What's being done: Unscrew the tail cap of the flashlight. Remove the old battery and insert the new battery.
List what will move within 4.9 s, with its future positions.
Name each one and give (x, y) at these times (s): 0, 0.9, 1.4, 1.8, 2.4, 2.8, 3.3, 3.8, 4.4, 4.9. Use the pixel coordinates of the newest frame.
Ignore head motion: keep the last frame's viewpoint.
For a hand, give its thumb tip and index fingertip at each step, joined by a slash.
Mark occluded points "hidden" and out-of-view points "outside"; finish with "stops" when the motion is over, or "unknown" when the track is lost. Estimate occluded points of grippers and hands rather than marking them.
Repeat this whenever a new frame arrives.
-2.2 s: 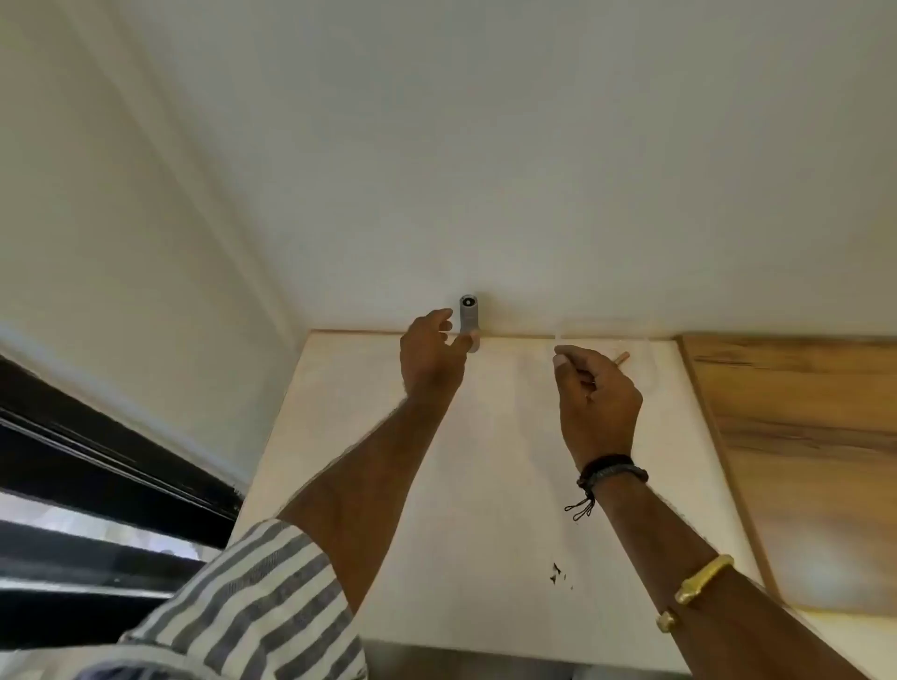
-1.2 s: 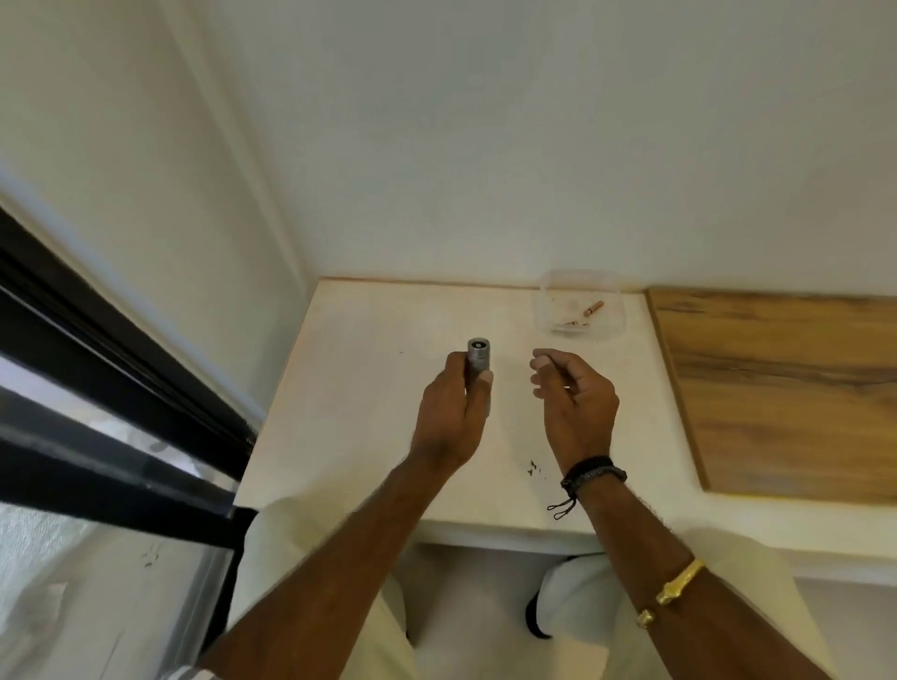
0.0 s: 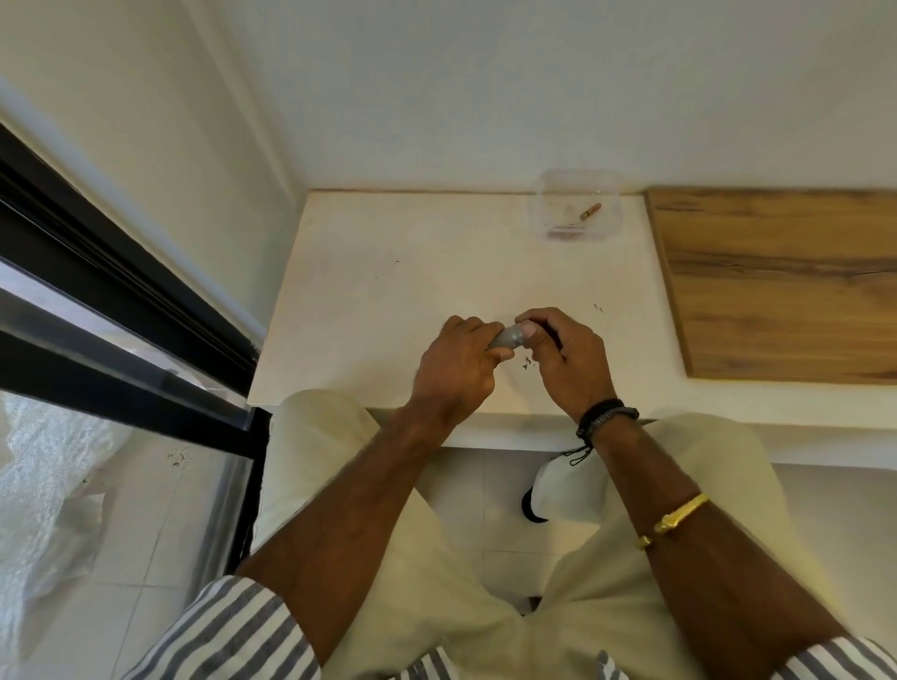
flashlight tail cap: (521, 334) (525, 346) (530, 348) (534, 346) (535, 347) (535, 350) (534, 350) (534, 352) (535, 350) (583, 332)
right hand: (530, 323)/(521, 322) (531, 332)/(532, 340) (532, 331)/(533, 332) (532, 360)/(527, 330) (526, 359)/(530, 327) (531, 362)/(530, 341) (528, 364)/(531, 342) (529, 352)/(532, 339) (531, 358)/(531, 340) (578, 337)/(584, 320)

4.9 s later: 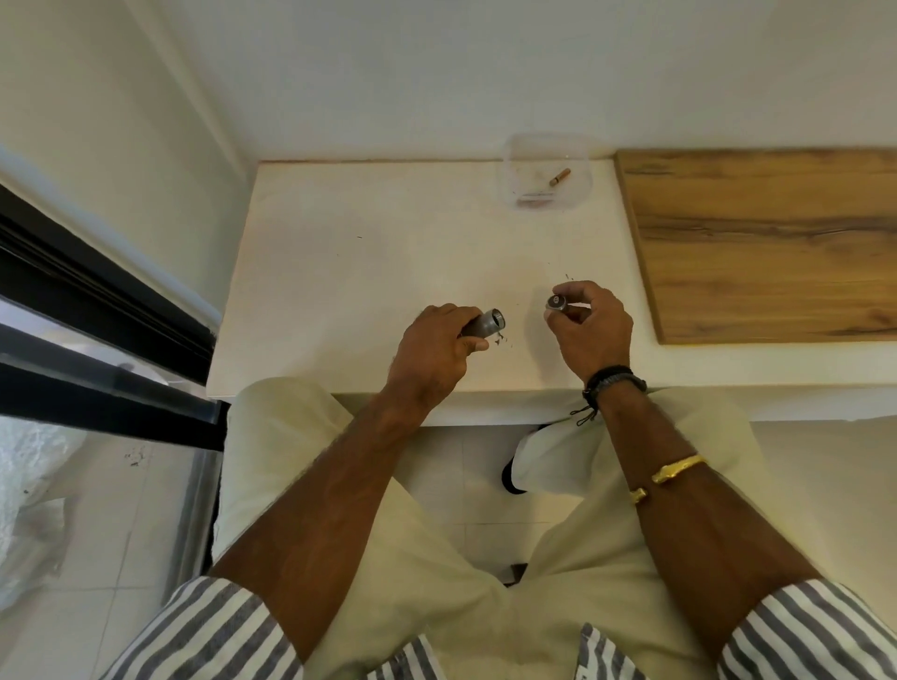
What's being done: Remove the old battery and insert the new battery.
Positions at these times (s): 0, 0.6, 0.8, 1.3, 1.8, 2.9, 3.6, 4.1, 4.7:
gray flashlight body: (481, 325) (478, 324) (482, 321) (485, 315) (474, 299) (449, 259) stops
black battery holder: hidden hidden hidden hidden (525, 313) (541, 287) (495, 315) (495, 335) (496, 342)
copper battery: hidden hidden hidden hidden hidden (548, 284) (499, 317) hidden hidden
left hand: (481, 333)/(478, 321) (476, 333)/(473, 316) (478, 324)/(480, 305) (472, 317)/(486, 295) (458, 304)/(475, 284) (456, 262)/(442, 246) (479, 324)/(473, 299) (489, 343)/(485, 320) (495, 351)/(497, 326)
right hand: (551, 309)/(556, 291) (547, 307)/(558, 294) (556, 285)/(571, 277) (517, 316)/(501, 310) (536, 316)/(530, 310) (549, 306)/(547, 286) (507, 329)/(510, 310) (505, 332)/(508, 333) (510, 337)/(513, 334)

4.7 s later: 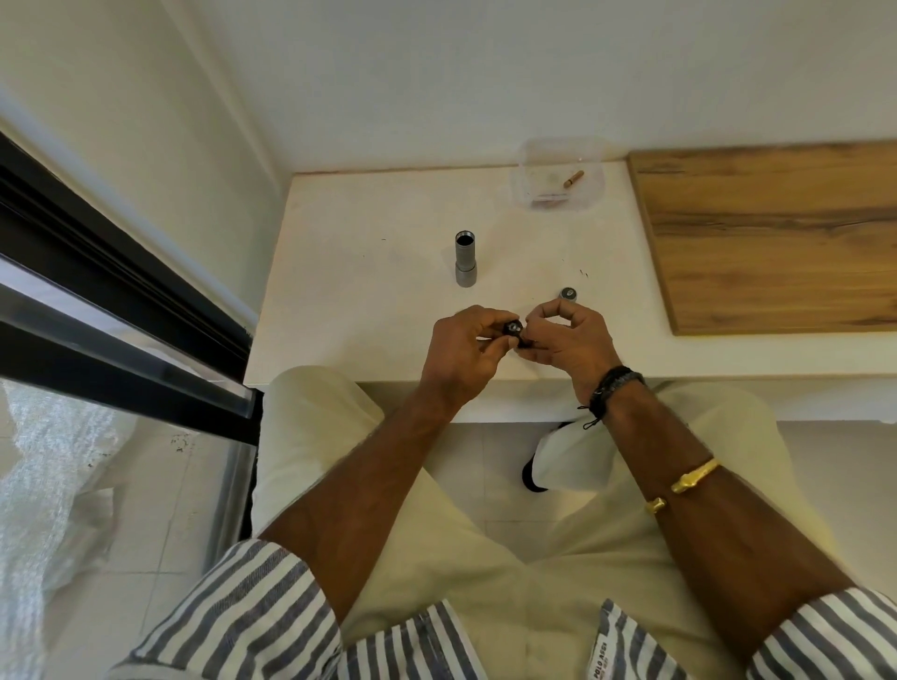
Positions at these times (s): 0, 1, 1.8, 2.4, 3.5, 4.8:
black battery holder: (510, 331) (511, 315) (506, 327) (503, 321) (501, 342) (495, 319)
copper battery: hidden (545, 305) (582, 285) hidden (576, 288) (576, 288)
black and copper battery: hidden hidden hidden (506, 324) (507, 345) (594, 292)
left hand: (510, 339)/(511, 316) (498, 317)/(502, 310) (495, 322)/(501, 312) (491, 321)/(500, 302) (500, 330)/(502, 322) (491, 319)/(499, 307)
right hand: (523, 326)/(527, 324) (555, 296)/(555, 287) (588, 295)/(590, 289) (555, 301)/(552, 294) (516, 353)/(497, 335) (599, 296)/(600, 293)

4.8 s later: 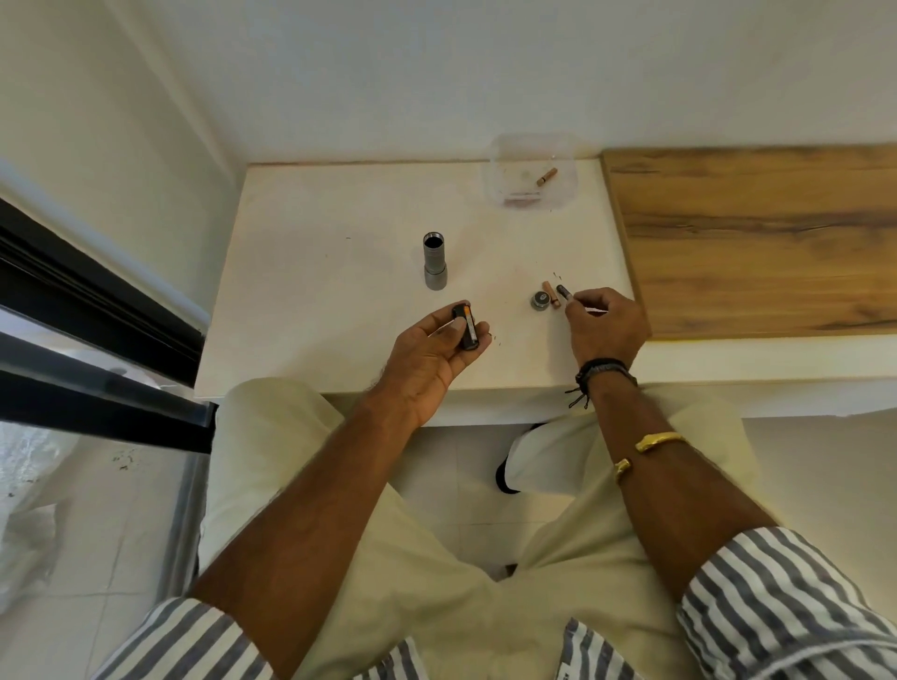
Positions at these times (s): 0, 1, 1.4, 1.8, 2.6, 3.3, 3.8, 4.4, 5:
black battery holder: (465, 327) (480, 334) (482, 339) (495, 348) (480, 336) (473, 324) (471, 319) (463, 307) (470, 304)
silver and orange battery: (469, 324) (484, 336) (487, 343) (498, 356) (494, 327) (580, 295) (569, 294) (565, 288) (565, 288)
left hand: (461, 326)/(470, 314) (474, 335)/(475, 314) (476, 342)/(479, 318) (487, 349)/(494, 326) (474, 332)/(474, 318) (463, 324)/(469, 315) (461, 320)/(464, 309) (456, 308)/(463, 298) (457, 304)/(468, 295)
right hand: (572, 300)/(574, 297) (490, 329)/(491, 322) (488, 336)/(487, 331) (498, 346)/(499, 339) (498, 324)/(497, 314) (578, 302)/(587, 294) (573, 304)/(577, 298) (559, 195)/(555, 187) (553, 164)/(542, 167)

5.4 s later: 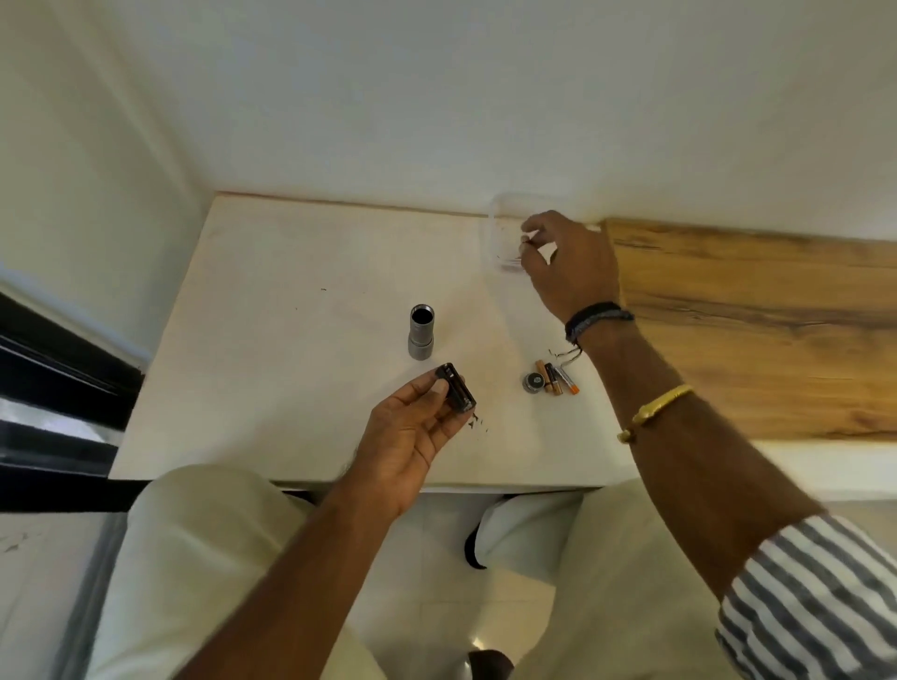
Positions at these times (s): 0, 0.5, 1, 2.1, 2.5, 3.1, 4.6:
black battery holder: (455, 388) (462, 406) (482, 433) (462, 376) (440, 396) (447, 398) (477, 431)
copper battery: (530, 238) (505, 391) (492, 429) (459, 380) (436, 402) (443, 405) hidden
copper battery: (521, 259) (521, 259) (521, 259) (521, 259) (521, 259) hidden (492, 440)
left hand: (445, 388)/(453, 375) (454, 405)/(459, 392) (474, 428)/(478, 408) (453, 372)/(459, 365) (428, 391)/(438, 384) (435, 394)/(443, 382) (471, 427)/(476, 413)
right hand: (528, 243)/(525, 232) (517, 387)/(515, 375) (500, 422)/(499, 401) (540, 276)/(535, 267) (525, 253)/(520, 248) (526, 253)/(511, 258) (506, 429)/(513, 415)

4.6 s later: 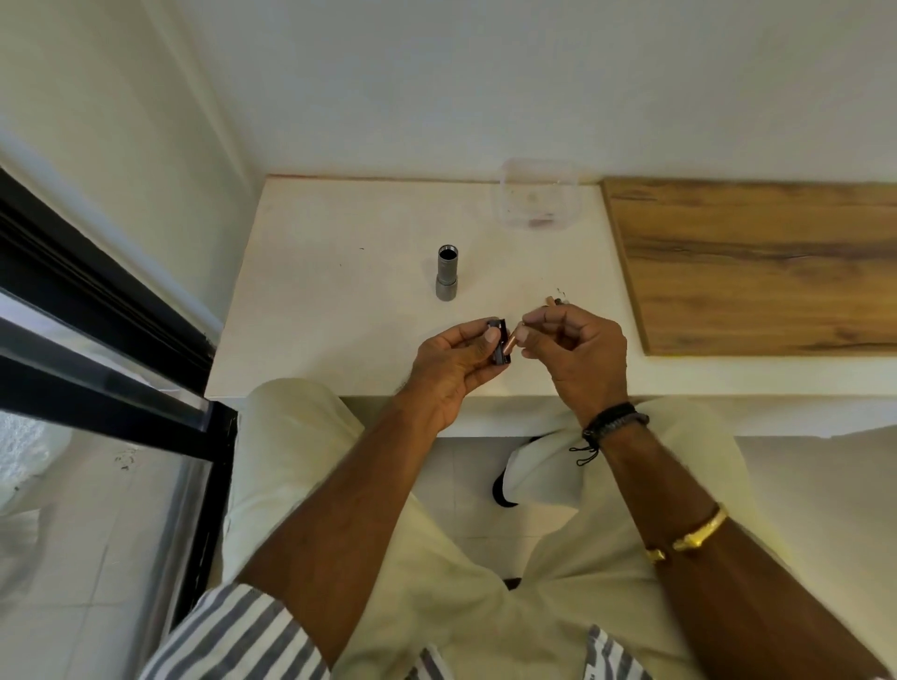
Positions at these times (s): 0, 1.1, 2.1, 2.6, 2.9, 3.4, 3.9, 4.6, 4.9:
black battery holder: (499, 341) (483, 336) (473, 318) (476, 314) (471, 316) (477, 334) (479, 343) (491, 352) (490, 354)
copper battery: (512, 342) (486, 337) (481, 321) (479, 313) (474, 315) (478, 334) hidden hidden hidden
copper battery: (541, 222) (541, 222) (541, 222) (542, 205) (544, 175) (510, 296) (498, 346) stops
left hand: (494, 336)/(497, 327) (486, 330)/(488, 329) (467, 310)/(474, 309) (467, 309)/(476, 308) (463, 311)/(473, 311) (468, 331)/(473, 322) (473, 340)/(476, 331) (486, 347)/(489, 341) (484, 349)/(486, 344)
right hand: (523, 333)/(527, 322) (530, 307)/(529, 298) (545, 205)/(559, 202) (548, 201)/(566, 198) (551, 175)/(558, 176) (520, 303)/(520, 289) (520, 350)/(509, 338) (511, 351)/(505, 342) (507, 355)/(501, 350)

